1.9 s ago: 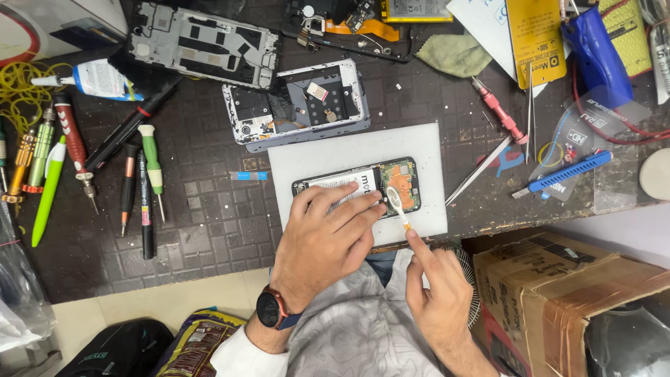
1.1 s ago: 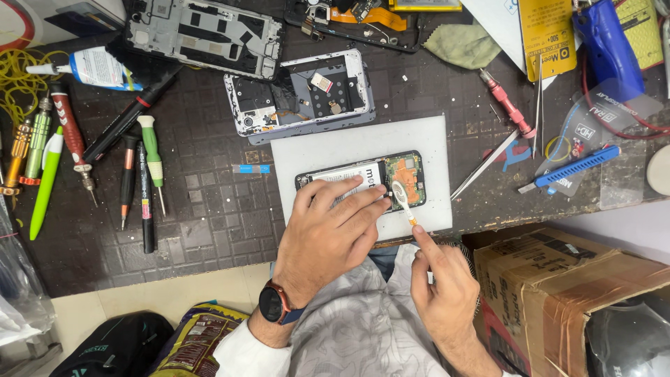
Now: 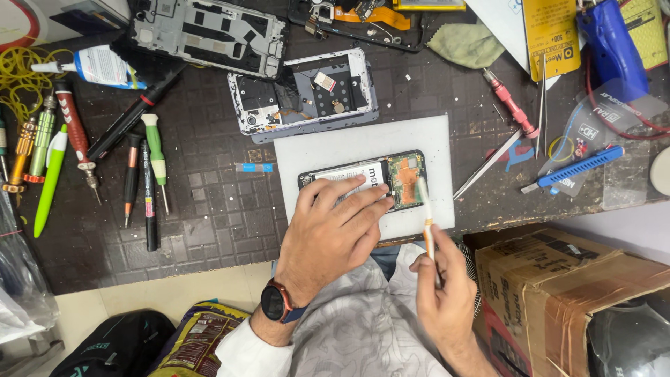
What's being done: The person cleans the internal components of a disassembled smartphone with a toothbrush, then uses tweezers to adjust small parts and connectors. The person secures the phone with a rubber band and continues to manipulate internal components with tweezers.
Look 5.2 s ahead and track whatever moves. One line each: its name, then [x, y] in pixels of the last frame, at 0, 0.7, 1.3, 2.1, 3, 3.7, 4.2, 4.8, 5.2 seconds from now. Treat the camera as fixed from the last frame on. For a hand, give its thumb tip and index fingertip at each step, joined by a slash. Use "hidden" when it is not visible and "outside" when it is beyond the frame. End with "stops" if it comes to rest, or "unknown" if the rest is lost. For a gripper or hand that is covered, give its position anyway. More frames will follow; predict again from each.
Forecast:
white and orange toothbrush: [429, 228] [417, 234] [418, 229] [415, 229] [415, 231] [415, 231] [416, 229] [429, 238] [416, 234]
right hand: [425, 260]/[439, 228] [422, 266]/[427, 234] [425, 269]/[423, 234] [424, 271]/[419, 234] [426, 273]/[419, 236] [428, 275]/[419, 236] [431, 276]/[421, 236] [433, 272]/[436, 239] [429, 273]/[424, 237]

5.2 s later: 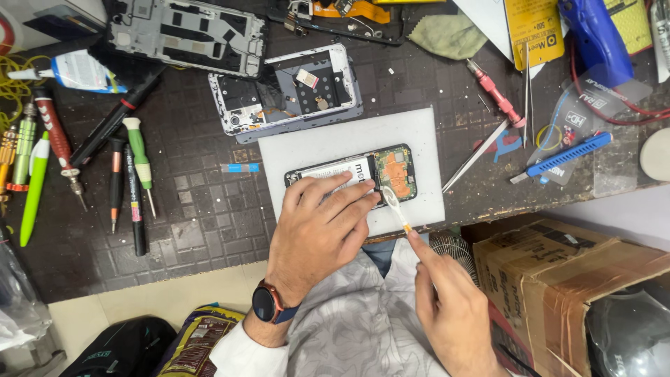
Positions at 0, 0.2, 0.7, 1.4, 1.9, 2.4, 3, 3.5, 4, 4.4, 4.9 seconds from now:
white and orange toothbrush: [408, 229] [407, 223] [410, 226] [435, 222] [438, 218] [438, 217] [437, 216] [434, 212] stops
left hand: [362, 216]/[373, 198] [361, 216]/[374, 198] [362, 215]/[373, 197] [363, 222]/[382, 198] [364, 221]/[389, 191] [363, 223]/[389, 193] [368, 219]/[386, 192] [370, 221]/[392, 190] [369, 224]/[390, 193] stops
right hand: [422, 269]/[415, 232] [419, 266]/[414, 231] [422, 265]/[415, 232] [436, 255]/[444, 224] [438, 251]/[447, 219] [439, 248]/[448, 216] [438, 247]/[445, 212] stops

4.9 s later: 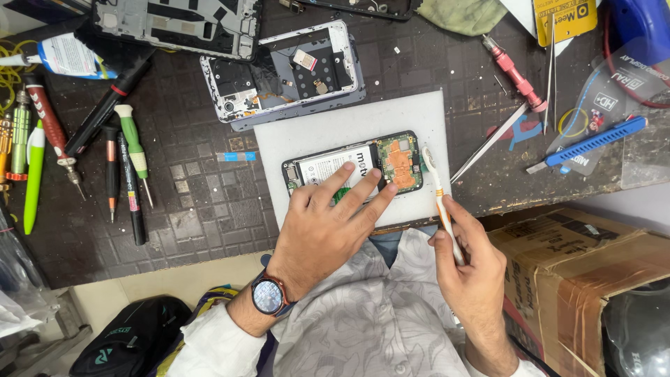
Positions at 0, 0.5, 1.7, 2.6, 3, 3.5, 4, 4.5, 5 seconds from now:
left hand: [374, 218]/[392, 187] [372, 213]/[390, 183] [371, 215]/[386, 185] [373, 217]/[388, 185] [370, 216]/[387, 185] [370, 217]/[385, 190] [410, 239]/[384, 191] [415, 227]/[381, 188] [412, 233]/[392, 198]

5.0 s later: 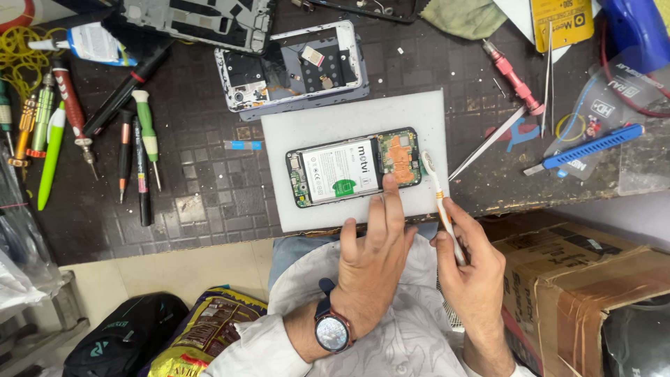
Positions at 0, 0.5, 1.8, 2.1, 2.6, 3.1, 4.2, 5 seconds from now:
left hand: [412, 232]/[393, 197] [414, 229]/[367, 177] [378, 211]/[385, 174] [379, 210]/[388, 172] [392, 208]/[388, 166] [381, 202]/[386, 166] [387, 210]/[384, 166] [390, 211]/[386, 168]

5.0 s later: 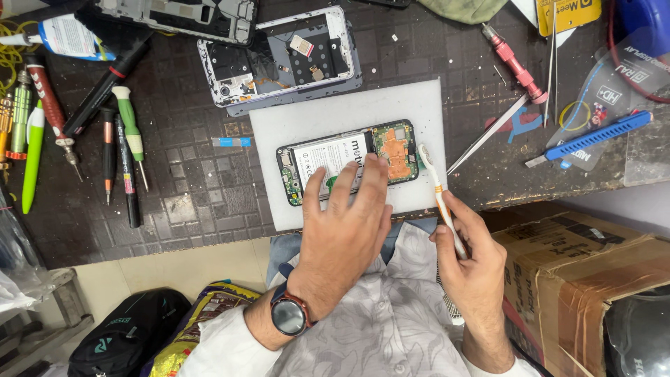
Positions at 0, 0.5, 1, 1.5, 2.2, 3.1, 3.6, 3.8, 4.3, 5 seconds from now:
white and orange toothbrush: [441, 199] [441, 199] [439, 197] [453, 198] [489, 87] [486, 103] stops
opened black smartphone with white battery: [347, 162] [347, 161] [346, 163] [347, 162] [342, 164] [348, 168] [351, 178] [351, 179] [366, 187] [361, 196]
long steel tweezers: [487, 134] [487, 134] [487, 134] [487, 134] [487, 134] [487, 134] [487, 134] [487, 134] [487, 134] [460, 141]
left hand: [385, 205]/[380, 161] [382, 206]/[382, 166] [385, 201]/[383, 163] [381, 206]/[382, 168] [347, 195]/[305, 133] [347, 202]/[319, 130] [370, 200]/[343, 159] [366, 191]/[350, 163] [384, 201]/[369, 180] [391, 200]/[378, 184]
right hand: [443, 229]/[450, 195] [442, 229]/[450, 196] [441, 226]/[448, 194] [452, 228]/[461, 192] [476, 157]/[483, 129] [390, 174]/[409, 124] [392, 179]/[420, 139] [391, 192]/[421, 147] [449, 162]/[463, 149] [453, 166]/[484, 135]

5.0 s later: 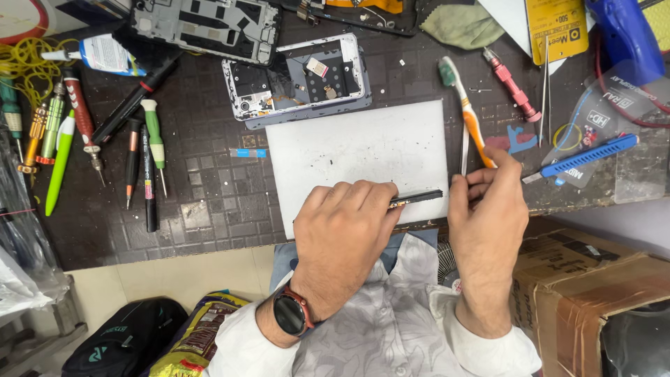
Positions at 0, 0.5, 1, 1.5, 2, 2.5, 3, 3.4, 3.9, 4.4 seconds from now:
long steel tweezers: [465, 155] [496, 152] [468, 194] [463, 207] [463, 208] [463, 211] stops
right hand: [458, 179]/[488, 150] [487, 170]/[477, 165] [422, 198]/[443, 184] [410, 207]/[445, 196] stops

